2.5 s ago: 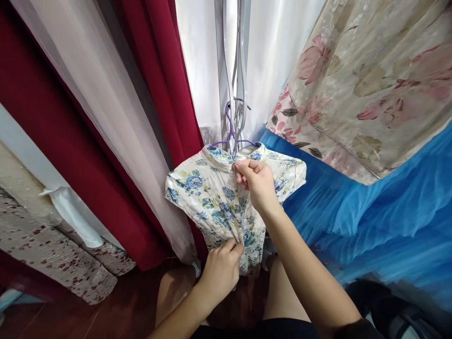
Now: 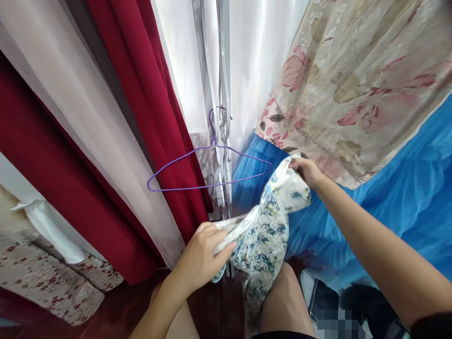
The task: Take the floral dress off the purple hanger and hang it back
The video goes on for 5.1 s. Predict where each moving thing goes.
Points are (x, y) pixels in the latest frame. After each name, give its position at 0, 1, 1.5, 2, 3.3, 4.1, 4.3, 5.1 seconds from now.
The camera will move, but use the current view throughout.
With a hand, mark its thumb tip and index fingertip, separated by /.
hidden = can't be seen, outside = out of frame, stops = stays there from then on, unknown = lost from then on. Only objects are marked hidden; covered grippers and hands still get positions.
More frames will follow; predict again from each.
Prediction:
white dress with blue flowers: (267, 231) (222, 208) (222, 217) (222, 217) (224, 215) (220, 210) (226, 217) (223, 219)
purple wire hanger: (212, 162) (214, 150) (215, 149) (177, 166) (236, 135) (233, 140) (231, 145) (232, 141)
left hand: (233, 242)/(226, 253) (156, 177)/(165, 172) (168, 170)/(168, 172) (174, 176)/(163, 189) (177, 197)/(197, 194) (212, 242)/(206, 233) (209, 250)/(203, 243) (210, 256)/(191, 248)

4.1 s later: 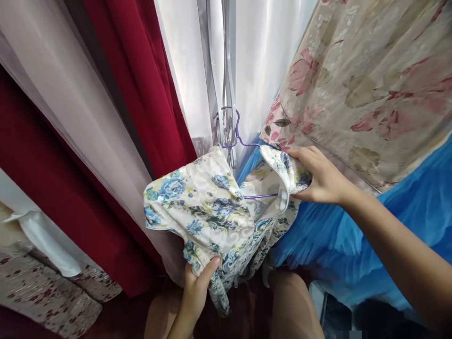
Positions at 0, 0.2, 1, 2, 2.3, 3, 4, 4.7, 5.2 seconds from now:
white dress with blue flowers: (226, 221) (231, 228) (229, 231) (236, 222) (236, 216) (242, 223) (236, 221) (256, 221) (268, 304)
left hand: (217, 257)/(210, 246) (213, 265)/(207, 256) (215, 272)/(195, 262) (245, 268)/(249, 251) (243, 268)/(249, 263) (243, 186)/(250, 176) (209, 155)/(212, 161) (231, 223)/(232, 225) (280, 261)/(286, 262)
right hand: (286, 190)/(280, 156) (288, 204)/(290, 172) (250, 260)/(246, 276) (243, 184)/(241, 197) (253, 172)/(248, 187) (252, 178)/(251, 174) (238, 194)/(242, 199) (275, 225)/(280, 231) (259, 236)/(234, 255)

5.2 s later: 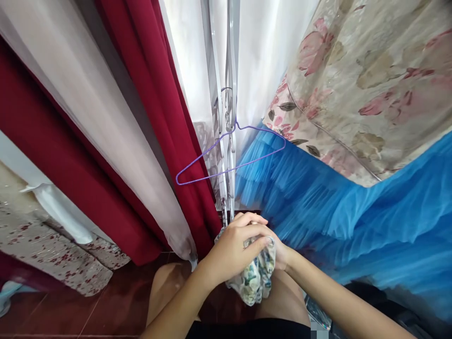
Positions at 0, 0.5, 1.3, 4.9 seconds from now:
white dress with blue flowers: (254, 273) (238, 275) (207, 210) (178, 252)
left hand: (268, 237)/(274, 239) (217, 271)/(199, 278) (192, 164)/(185, 177) unknown
right hand: (251, 217)/(228, 233) (255, 253)/(246, 246) (237, 176)/(243, 182) (274, 322)/(246, 261)

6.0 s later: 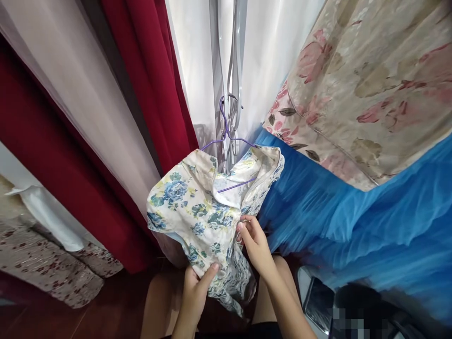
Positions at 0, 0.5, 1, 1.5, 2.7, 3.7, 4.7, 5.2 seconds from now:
white dress with blue flowers: (212, 226) (215, 221) (215, 210) (220, 205) (229, 214) (251, 264) (217, 199) (238, 208)
left hand: (212, 263)/(210, 253) (196, 252)/(184, 247) (226, 243)/(228, 250) (239, 248)/(244, 253) (168, 204)/(170, 209) (200, 273)/(192, 270) (186, 160)/(177, 152) unknown
right hand: (239, 224)/(239, 222) (235, 234)/(239, 244) (224, 224)/(225, 232) (231, 165)/(228, 172) (251, 216)/(256, 224) (276, 216)/(271, 216) (264, 166)/(273, 151) (305, 140)/(290, 161)

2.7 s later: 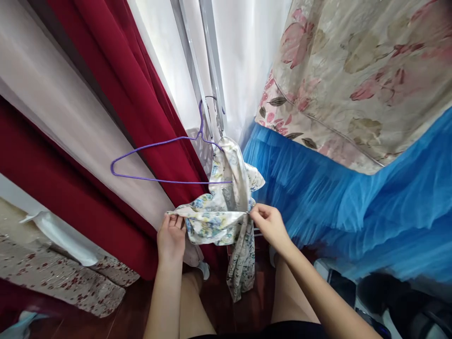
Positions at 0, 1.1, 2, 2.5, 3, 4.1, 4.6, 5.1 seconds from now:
white dress with blue flowers: (230, 215) (253, 265) (213, 202) (238, 207) (225, 223) (210, 286) (202, 269) (224, 217)
purple wire hanger: (191, 155) (191, 155) (213, 144) (214, 143) (213, 145) (194, 230) (229, 200) (232, 127)
left hand: (169, 211)/(171, 216) (206, 276)/(198, 274) (176, 168)/(165, 161) unknown
right hand: (252, 214)/(257, 223) (271, 213)/(269, 213) (258, 162)/(266, 145) (297, 129)/(286, 152) (292, 148)/(278, 155) (254, 256)/(237, 216) (265, 223)/(264, 199) (284, 162)/(284, 132)

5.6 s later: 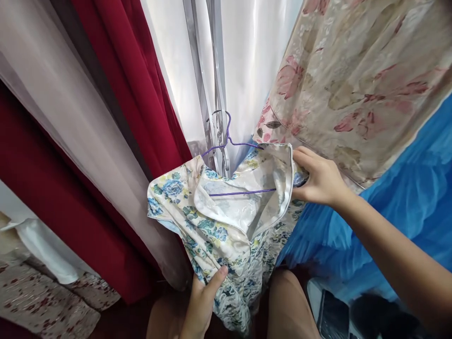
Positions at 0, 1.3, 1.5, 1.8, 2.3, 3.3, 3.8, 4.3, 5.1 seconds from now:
white dress with blue flowers: (227, 235) (221, 235) (229, 230) (240, 216) (235, 216) (239, 218) (268, 243) (267, 311) (214, 229)
purple wire hanger: (229, 153) (229, 168) stops
left hand: (223, 265)/(214, 245) (213, 278)/(201, 267) (228, 275)/(218, 261) (246, 260)/(248, 262) (239, 253)/(240, 252) (185, 217)/(185, 225) (261, 239)/(265, 245) (248, 308)/(254, 303) (181, 204)/(176, 211)
right hand: (287, 182)/(279, 156) (240, 251)/(247, 263) (246, 261)/(251, 274) (247, 249)/(250, 264) (231, 174)/(231, 182) (255, 220)/(259, 227) (271, 239)/(268, 246) unknown

